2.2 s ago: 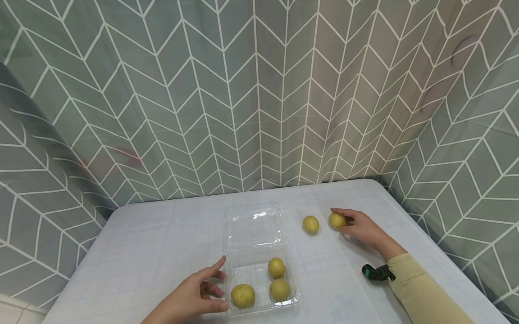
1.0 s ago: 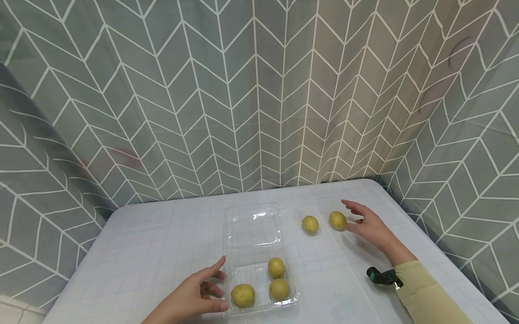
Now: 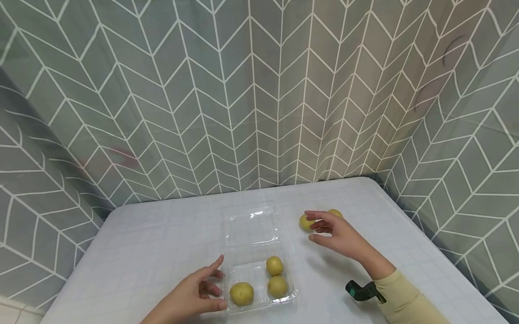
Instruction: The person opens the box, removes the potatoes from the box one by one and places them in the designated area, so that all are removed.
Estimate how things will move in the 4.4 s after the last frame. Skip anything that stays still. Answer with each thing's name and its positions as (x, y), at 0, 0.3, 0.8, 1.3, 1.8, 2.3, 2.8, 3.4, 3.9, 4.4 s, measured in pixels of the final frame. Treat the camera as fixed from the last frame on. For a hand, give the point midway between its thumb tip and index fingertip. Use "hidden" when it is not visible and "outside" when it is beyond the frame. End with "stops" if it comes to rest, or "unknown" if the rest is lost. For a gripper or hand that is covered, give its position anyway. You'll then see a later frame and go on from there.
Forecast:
small round yellow potato: (274, 265) (274, 265) (274, 265) (274, 265) (273, 266) (266, 269) (261, 272) (259, 260) (272, 250) (286, 237)
right hand: (306, 227) (293, 237) (275, 252) (271, 263) (273, 270) (261, 276) (256, 279) (254, 266) (267, 254) (281, 242)

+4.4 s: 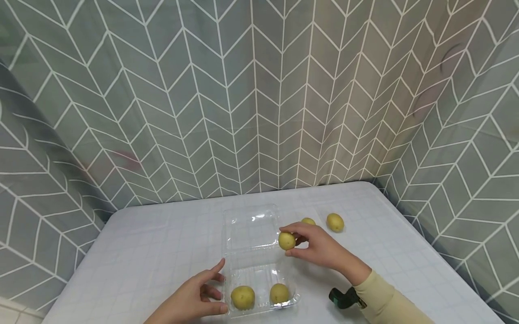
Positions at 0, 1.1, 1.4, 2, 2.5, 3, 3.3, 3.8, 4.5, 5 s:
small round yellow potato: (286, 240) (319, 226) (325, 222) (343, 216) (358, 214) (361, 216) (362, 217) stops
right hand: (282, 245) (315, 228) (322, 225) (341, 219) (355, 215) (360, 215) (360, 217) (361, 218) stops

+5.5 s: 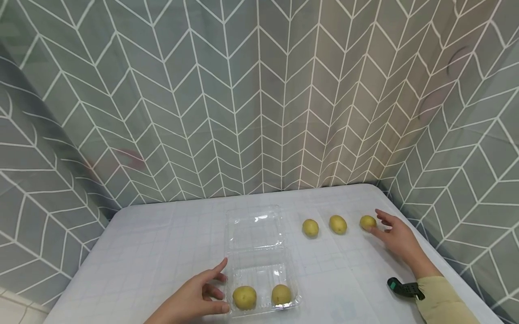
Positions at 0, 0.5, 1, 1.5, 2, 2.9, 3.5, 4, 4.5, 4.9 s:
large yellow potato: (244, 298) (244, 298) (244, 298) (244, 298) (244, 298) (244, 298) (244, 298) (243, 297) (241, 291) (243, 277)
right hand: (372, 220) (359, 213) (330, 219) (305, 228) (282, 240) (245, 282) (240, 302) (238, 304) (235, 300) (237, 284)

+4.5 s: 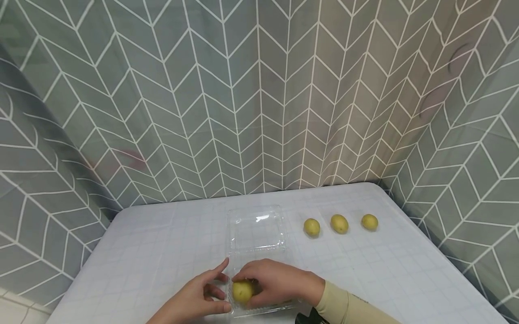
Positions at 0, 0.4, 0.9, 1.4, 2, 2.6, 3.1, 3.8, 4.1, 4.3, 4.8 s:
large yellow potato: (242, 291) (244, 277) (256, 265) (273, 256) (289, 253) (305, 254) (315, 256) (322, 258) stops
right hand: (237, 300) (238, 284) (250, 271) (267, 261) (284, 258) (300, 257) (312, 260) (318, 262) stops

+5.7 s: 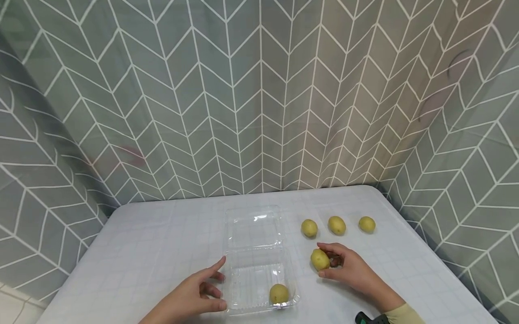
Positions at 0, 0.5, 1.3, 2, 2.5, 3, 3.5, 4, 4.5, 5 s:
small oval yellow potato: (279, 294) (279, 294) (279, 294) (279, 294) (279, 294) (279, 294) (279, 294) (279, 294) (274, 288) (272, 286)
right hand: (318, 261) (319, 257) (319, 253) (315, 248) (293, 251) (278, 265) (269, 279) (271, 292) stops

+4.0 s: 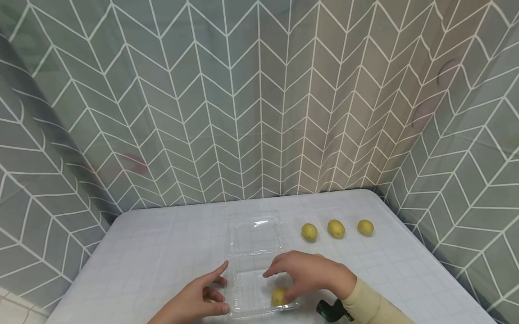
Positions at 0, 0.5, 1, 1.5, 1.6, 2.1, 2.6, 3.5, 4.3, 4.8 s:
small oval yellow potato: (281, 297) (275, 290) (274, 289) (268, 272) (270, 269) (279, 262) (291, 257) (313, 251) (334, 248) (346, 251)
right hand: (273, 294) (270, 297) (271, 298) (264, 278) (265, 276) (273, 268) (286, 263) (309, 254) (330, 251) (342, 254)

